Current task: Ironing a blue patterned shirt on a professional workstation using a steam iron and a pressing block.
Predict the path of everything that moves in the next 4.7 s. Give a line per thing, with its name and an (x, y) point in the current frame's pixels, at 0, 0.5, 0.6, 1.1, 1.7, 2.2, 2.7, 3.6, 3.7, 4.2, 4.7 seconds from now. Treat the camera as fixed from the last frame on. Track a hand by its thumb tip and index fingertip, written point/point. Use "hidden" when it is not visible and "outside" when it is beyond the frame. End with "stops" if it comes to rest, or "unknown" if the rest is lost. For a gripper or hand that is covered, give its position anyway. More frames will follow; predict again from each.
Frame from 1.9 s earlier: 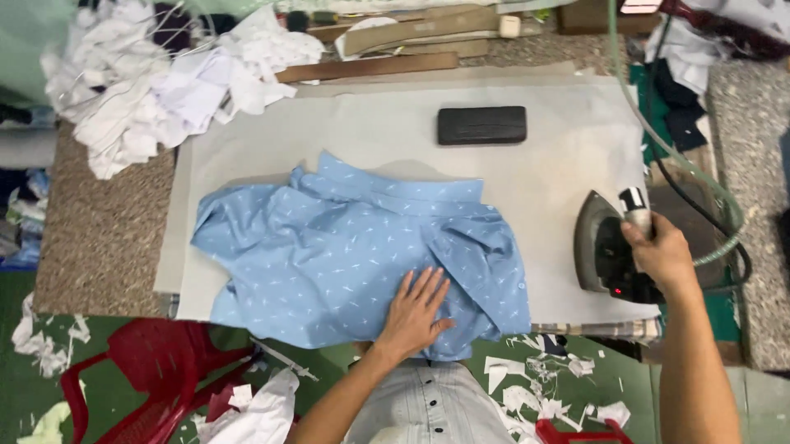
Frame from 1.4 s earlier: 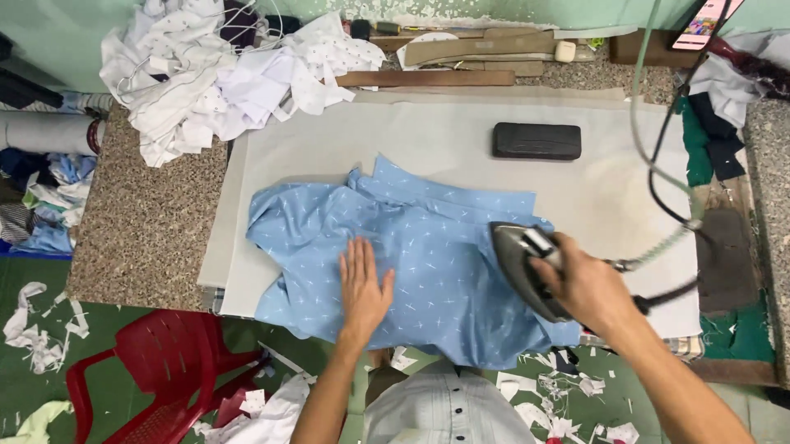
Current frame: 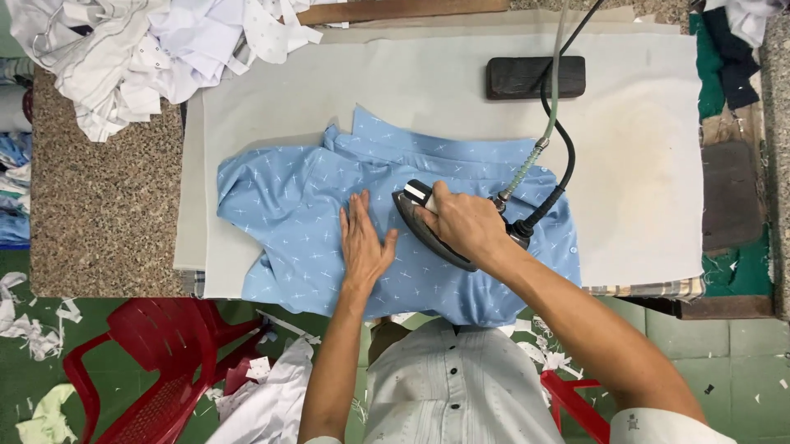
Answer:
blue patterned shirt: (393, 228) (393, 228) (393, 228) (393, 228) (393, 228) (393, 228) (393, 228) (403, 231) (397, 233) (408, 215) (398, 218)
steam iron: (451, 228) (513, 247) (562, 245) (638, 205) (642, 205) (645, 205) (633, 206) (649, 191) stops
dark rectangular pressing block: (535, 76) (535, 76) (535, 76) (552, 82) (475, 126) (433, 237) (510, 170) (622, 107) stops
left hand: (396, 227)/(359, 194) (387, 235)/(361, 196) (385, 231)/(359, 193) (531, 113)/(532, 67) (458, 150)/(464, 114) (429, 258)/(446, 231) (511, 195)/(517, 163) (449, 153)/(437, 141) (445, 160)/(434, 146) (439, 98)/(444, 76) (348, 138)/(318, 129)
right hand: (422, 214)/(442, 205) (487, 228)/(505, 220) (548, 226)/(565, 218) (616, 222)/(659, 196) (643, 227)/(669, 198) (619, 232)/(683, 197) (630, 199)/(665, 197) (605, 208)/(627, 202) (525, 274)/(569, 258) (537, 256)/(572, 245) (436, 318)/(467, 292)

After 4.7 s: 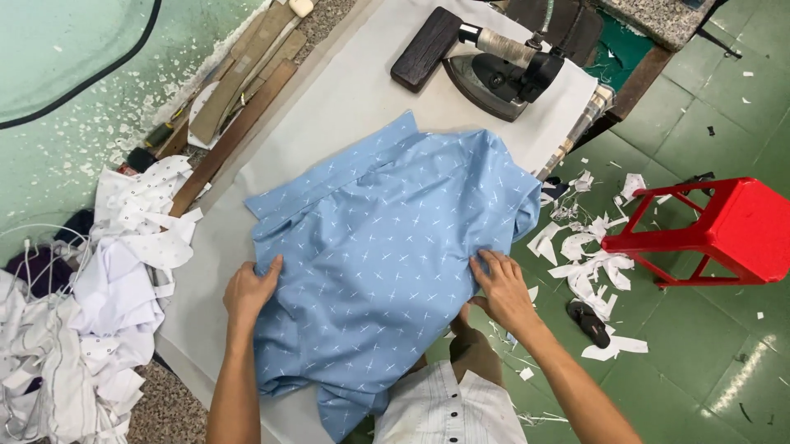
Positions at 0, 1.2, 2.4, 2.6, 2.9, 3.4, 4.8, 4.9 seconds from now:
blue patterned shirt: (377, 265) (366, 280) stops
steam iron: (497, 76) (497, 76) (524, 119) (490, 170) (403, 240) (391, 245) (504, 71) (508, 69)
left hand: (282, 256)/(258, 271) (415, 251)/(401, 222) (440, 282)/(399, 266) (407, 284)/(369, 274) (408, 290)/(366, 286) (391, 348)/(348, 354) (366, 246)/(329, 241) (361, 218)/(328, 208)
right hand: (475, 302)/(472, 262) (413, 248)/(407, 226) (502, 111)/(505, 95) (476, 172)/(474, 146) (381, 251)/(388, 229) (365, 256)/(372, 231) (531, 88)/(523, 45) (508, 94)/(510, 52)

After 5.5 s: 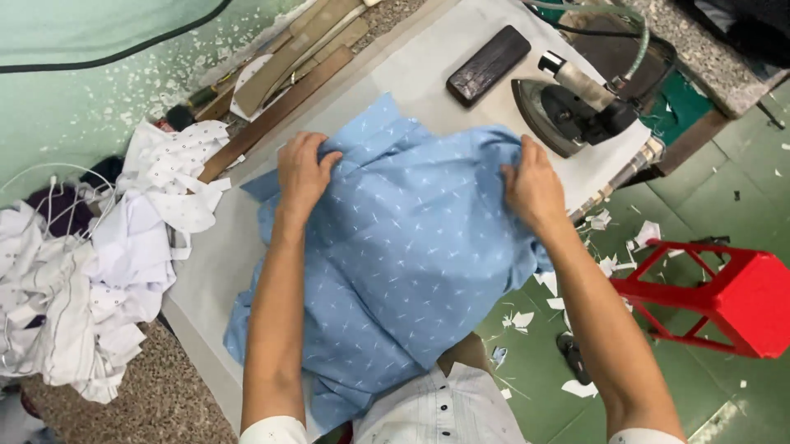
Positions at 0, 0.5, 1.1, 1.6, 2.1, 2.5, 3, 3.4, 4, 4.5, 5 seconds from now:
blue patterned shirt: (389, 253) (388, 264) (369, 278) stops
steam iron: (571, 106) (571, 106) (571, 106) (571, 106) (563, 106) (559, 120) (413, 239) (430, 240) (448, 342) (405, 275) (444, 240)
left hand: (341, 153)/(327, 142) (293, 269)/(267, 271) (246, 302)/(215, 282) (456, 261)/(456, 230) (492, 261)/(460, 235) (488, 320)/(458, 302) (441, 283)/(402, 281) (445, 304)/(409, 293) (411, 380)/(372, 368) (443, 310)/(396, 317) (439, 290)/(395, 305)
right hand: (505, 168)/(524, 136) (477, 329)/(489, 300) (471, 372)/(480, 353) (461, 274)/(469, 254) (583, 126)/(588, 91) (539, 110)/(536, 98) (380, 238)/(394, 215) (393, 219)/(415, 204) (423, 366)/(437, 337) (380, 295)/(387, 267) (421, 262)/(427, 238)

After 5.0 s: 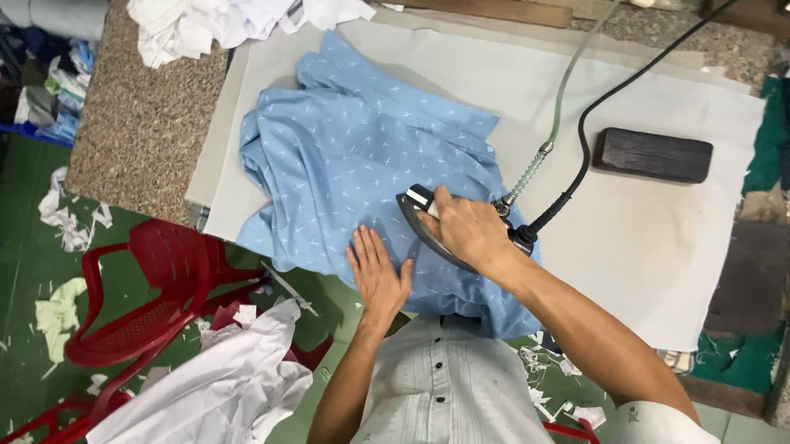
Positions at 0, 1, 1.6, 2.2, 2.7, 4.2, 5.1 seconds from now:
steam iron: (454, 228) (651, 280) (651, 280) (651, 280) (651, 280) (651, 280) (637, 279)
left hand: (411, 258)/(373, 230) (356, 261)/(341, 232) (331, 215)/(328, 219) (318, 186)/(312, 178) (429, 235)/(443, 212) (428, 242)/(435, 204) (432, 238)/(430, 199)
right hand: (421, 220)/(445, 213) (646, 311)/(664, 272) (492, 155)/(501, 161) (476, 292)/(511, 285) (545, 273)/(554, 285) (407, 266)/(437, 245) (644, 285)/(680, 268)

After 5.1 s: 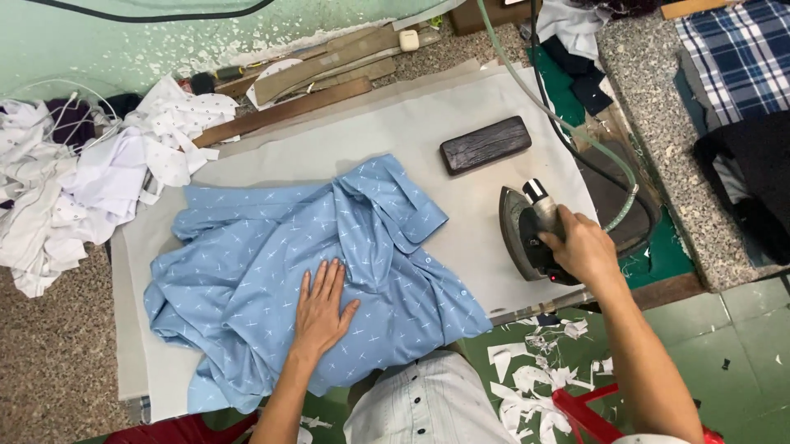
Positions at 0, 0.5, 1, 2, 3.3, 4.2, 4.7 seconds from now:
steam iron: (539, 237) (510, 287) (316, 335) (300, 308) (328, 336) (626, 266) (628, 196)
dark rectangular pressing block: (485, 144) (485, 144) (485, 144) (485, 144) (485, 144) (495, 158) (443, 250)
left hand: (361, 300)/(343, 268) (334, 290)/(330, 256) (277, 298)/(279, 255) (217, 294)/(214, 249) (241, 297)/(234, 254) (500, 189)/(489, 159) (458, 282)/(440, 251)
right hand: (545, 240)/(561, 211) (504, 266)/(526, 261) (309, 318)/(343, 310) (290, 289)/(316, 291) (311, 321)/(338, 321) (618, 236)/(641, 246) (629, 191)/(660, 178)

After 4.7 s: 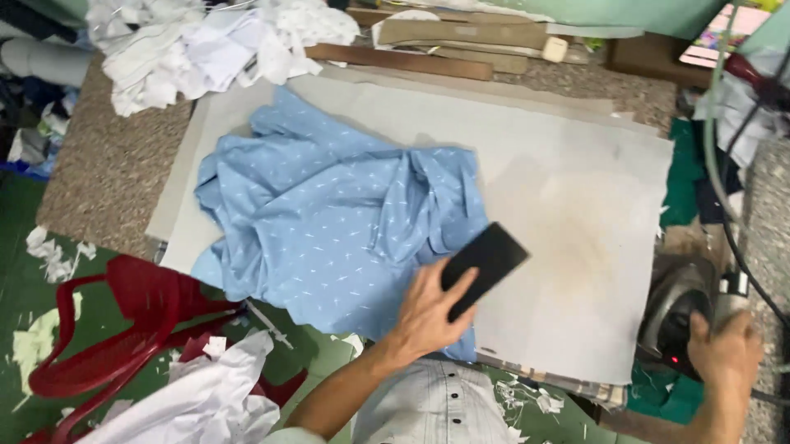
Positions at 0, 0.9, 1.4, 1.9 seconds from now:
blue patterned shirt: (339, 222) (339, 222) (339, 222) (349, 236)
dark rectangular pressing block: (479, 271) (512, 226) (567, 248) (580, 192)
left hand: (474, 306)/(474, 269) (504, 258)/(507, 224) (483, 201)/(486, 188) (356, 168)/(354, 156)
right hand: (696, 316)/(738, 323) (550, 349)/(584, 331) (550, 275)/(582, 257) (500, 268)/(525, 257)

